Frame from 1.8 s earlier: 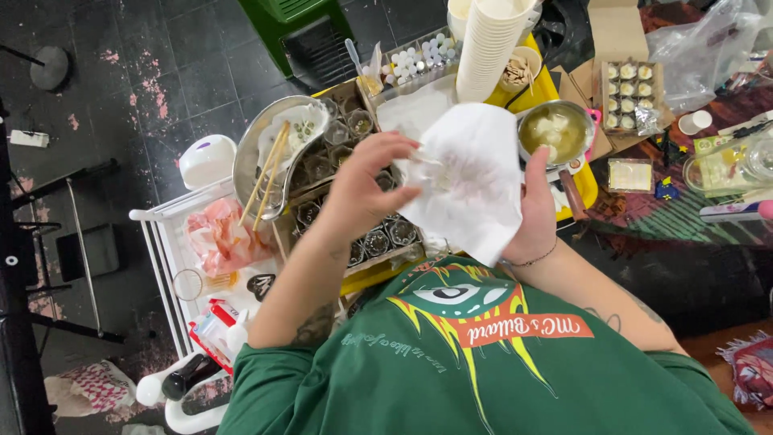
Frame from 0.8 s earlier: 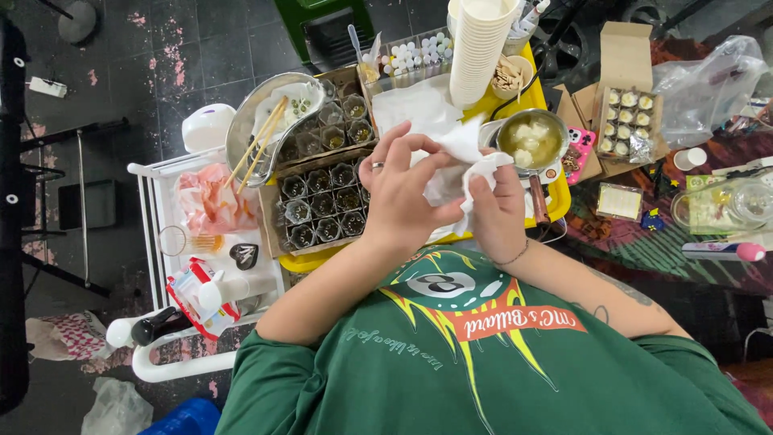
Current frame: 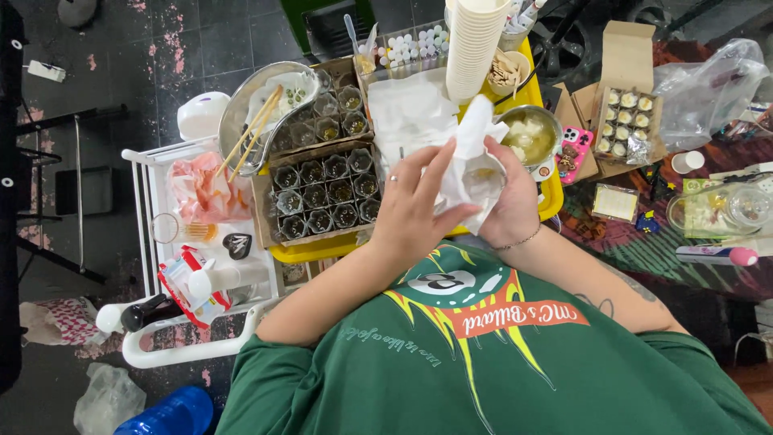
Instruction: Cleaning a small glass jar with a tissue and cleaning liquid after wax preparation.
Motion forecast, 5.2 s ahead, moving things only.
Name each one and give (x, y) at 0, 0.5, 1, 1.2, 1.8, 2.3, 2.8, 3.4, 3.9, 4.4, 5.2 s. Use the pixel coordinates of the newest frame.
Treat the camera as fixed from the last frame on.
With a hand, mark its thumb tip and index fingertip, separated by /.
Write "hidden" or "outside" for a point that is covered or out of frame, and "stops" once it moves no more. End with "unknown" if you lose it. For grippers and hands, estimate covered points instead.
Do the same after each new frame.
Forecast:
white tissue: (469, 163) (458, 208) (462, 188) (464, 181) (439, 192) (452, 198) (452, 198) (438, 191) (443, 198) (447, 185) (453, 209)
small glass jar: (481, 179) (459, 190) (457, 198) (455, 194) (425, 198) (444, 189) (428, 208) hidden hidden (390, 149) (362, 99)
left hand: (479, 213)/(454, 147) (435, 199)/(415, 187) (467, 223)/(451, 172) (459, 218)/(445, 174) (439, 211)/(426, 174) (438, 213)/(423, 170) (429, 209)/(428, 174) (435, 207)/(430, 158) (449, 219)/(434, 156) (386, 159)/(343, 108) (338, 70)/(338, 57)
right hand: (493, 141)/(463, 136) (469, 161)/(438, 158) (476, 165)/(459, 164) (482, 160)/(462, 157) (459, 171)/(433, 167) (468, 157)/(432, 157) (457, 193)/(452, 174) (449, 187)/(443, 148) (454, 163)/(434, 164) (468, 157)/(434, 155) (487, 204)/(460, 179)

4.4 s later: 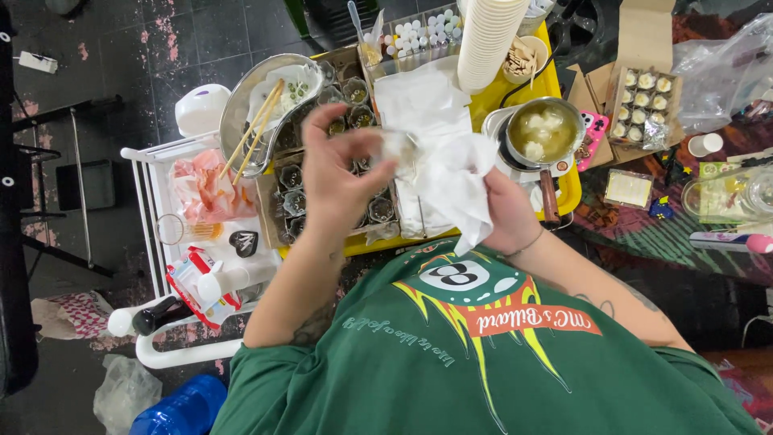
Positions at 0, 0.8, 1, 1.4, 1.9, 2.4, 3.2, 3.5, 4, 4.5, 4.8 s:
white tissue: (459, 187) (465, 211) (471, 206) (469, 201) (445, 197) (427, 211) (451, 178) (464, 174) (461, 179) (441, 190) (433, 201)
white spray bottle: (227, 282) (227, 282) (227, 282) (227, 282) (227, 282) (227, 282) (227, 282) (227, 282) (227, 282) (209, 290) (214, 280)
small glass jar: (400, 155) (367, 97) (361, 87) (351, 69) stops
left hand: (396, 166)/(349, 112) (341, 65)/(340, 50) (344, 67)/(341, 61) (393, 97)/(386, 91) (411, 170)/(406, 170) (373, 216)/(380, 207) (403, 190)/(404, 153) (430, 189)/(445, 174) (458, 213)/(447, 162) (254, 264)/(199, 273) (236, 280)/(200, 284)
right hand: (480, 158)/(445, 155) (501, 207)/(472, 179) (491, 201)/(463, 190) (493, 184)/(461, 177) (468, 176)/(433, 167) (487, 215)/(451, 191) (469, 173)/(482, 123) (473, 167)/(496, 114) (458, 184)/(459, 134) (454, 188)/(442, 156) (443, 196)/(429, 167)

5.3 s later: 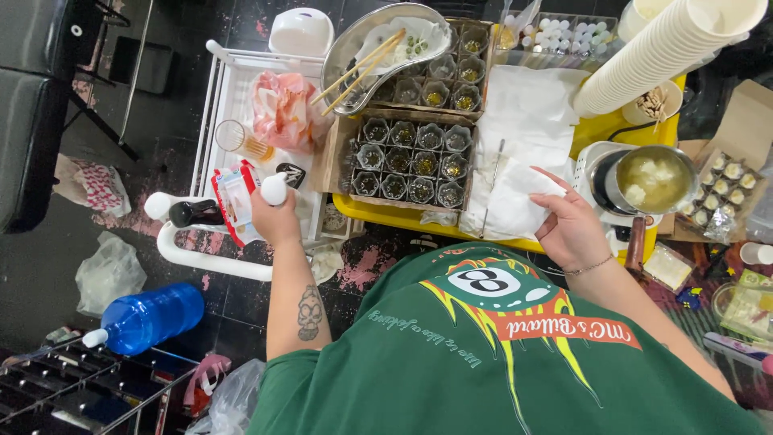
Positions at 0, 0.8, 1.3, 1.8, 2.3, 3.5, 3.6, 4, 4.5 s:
white spray bottle: (274, 193) (402, 222) (499, 208) (497, 197) (489, 196) (484, 206) (482, 207) (401, 216) (251, 201)
left hand: (292, 191)/(266, 187) (421, 236)/(416, 190) (498, 229)/(503, 178) (496, 213)/(490, 167) (485, 213)/(481, 165) (480, 221)/(479, 173) (479, 222)/(476, 173) (426, 222)/(398, 160) (275, 191)/(233, 183)
right hand: (538, 198)/(532, 168) (553, 194)/(545, 161) (531, 195)/(519, 169) (545, 186)/(533, 160) (547, 187)/(538, 159) (536, 188)/(526, 157) (534, 191)/(527, 163) (530, 192)/(521, 160) (555, 197)/(548, 165)

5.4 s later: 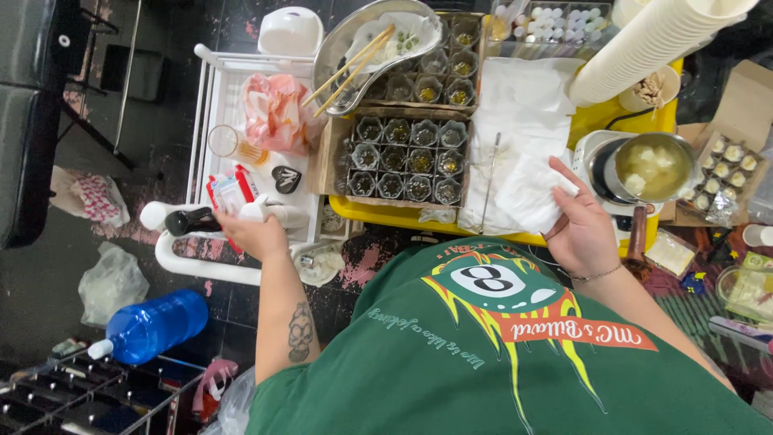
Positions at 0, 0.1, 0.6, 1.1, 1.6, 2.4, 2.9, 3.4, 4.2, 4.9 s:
white tissue: (533, 193) (537, 194) (547, 202) (558, 214) (561, 210) (552, 226) (606, 196) (598, 174) (654, 178) (612, 201)
white spray bottle: (263, 214) (266, 207) (288, 224) stops
small glass jar: (463, 65) (463, 65) (463, 65) (470, 69) (478, 74) (570, 214) (575, 191) (585, 183) (609, 201) (600, 219)
left hand: (270, 213)/(213, 210) (271, 198)/(207, 208) (480, 84)/(461, 63) (466, 88)/(450, 70) (489, 88)/(467, 70) (572, 241)/(585, 193) (575, 216)/(561, 180) (598, 216)/(591, 169) (618, 237)/(618, 175) (599, 236)/(618, 195)
right hand: (559, 189)/(550, 160) (562, 191)/(554, 161) (569, 203)/(565, 171) (583, 215)/(583, 183) (586, 209)/(582, 180) (586, 188)/(556, 185) (677, 214)/(609, 173) (611, 208)/(617, 172) (715, 183)/(685, 161) (637, 198)/(610, 179)

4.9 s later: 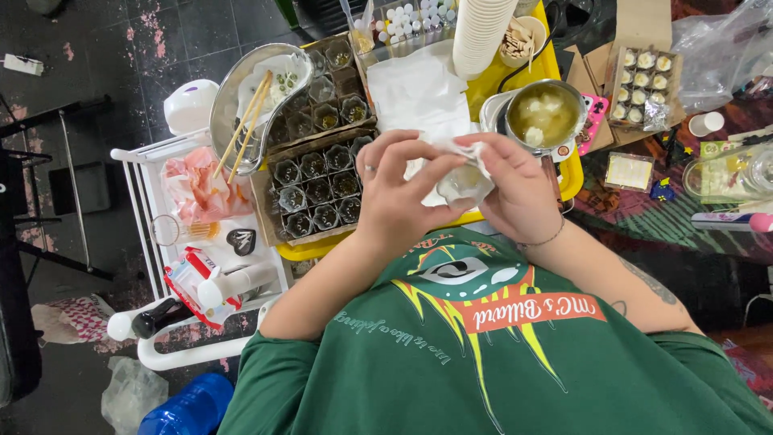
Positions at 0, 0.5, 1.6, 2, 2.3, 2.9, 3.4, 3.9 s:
white tissue: (465, 163) (477, 175) (462, 191) (463, 193) (463, 192) (469, 192) (470, 185) (459, 185)
small glass jar: (460, 184) (428, 175) (345, 77) stops
left hand: (466, 199)/(455, 160) (442, 185)/(420, 154) (360, 84)/(337, 68) (359, 79)/(332, 63) (356, 90)/(332, 80) (363, 115)/(330, 99) (349, 107)/(334, 100) (368, 113)/(327, 94)
right hand: (489, 152)/(462, 142) (477, 157)/(459, 144) (476, 177)/(460, 160) (476, 178)/(461, 162) (477, 176)/(459, 162) (482, 177)/(465, 160) (483, 171)/(466, 154) (470, 168)/(452, 153)

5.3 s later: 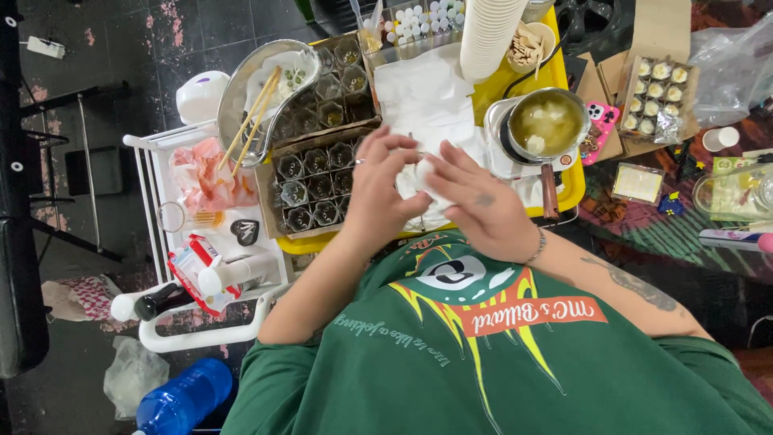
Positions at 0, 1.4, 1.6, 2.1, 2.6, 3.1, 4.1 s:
white tissue: (417, 184) (466, 206) (482, 188) (481, 205) (476, 206) (537, 176) (491, 189)
small glass jar: (414, 176) (460, 209) (469, 191) (460, 212) (468, 210) (469, 175) (462, 198)
left hand: (428, 194)/(419, 167) (469, 224)/(461, 183) (465, 233)/(444, 170) (467, 235)/(458, 193) (477, 233)/(476, 197) (466, 194)/(471, 160) (477, 221)/(470, 177)
right hand: (448, 206)/(431, 178) (485, 180)/(459, 178) (489, 186)/(482, 167) (493, 198)/(482, 191) (493, 182)/(460, 180) (597, 150)/(538, 148) (533, 178)/(482, 151)

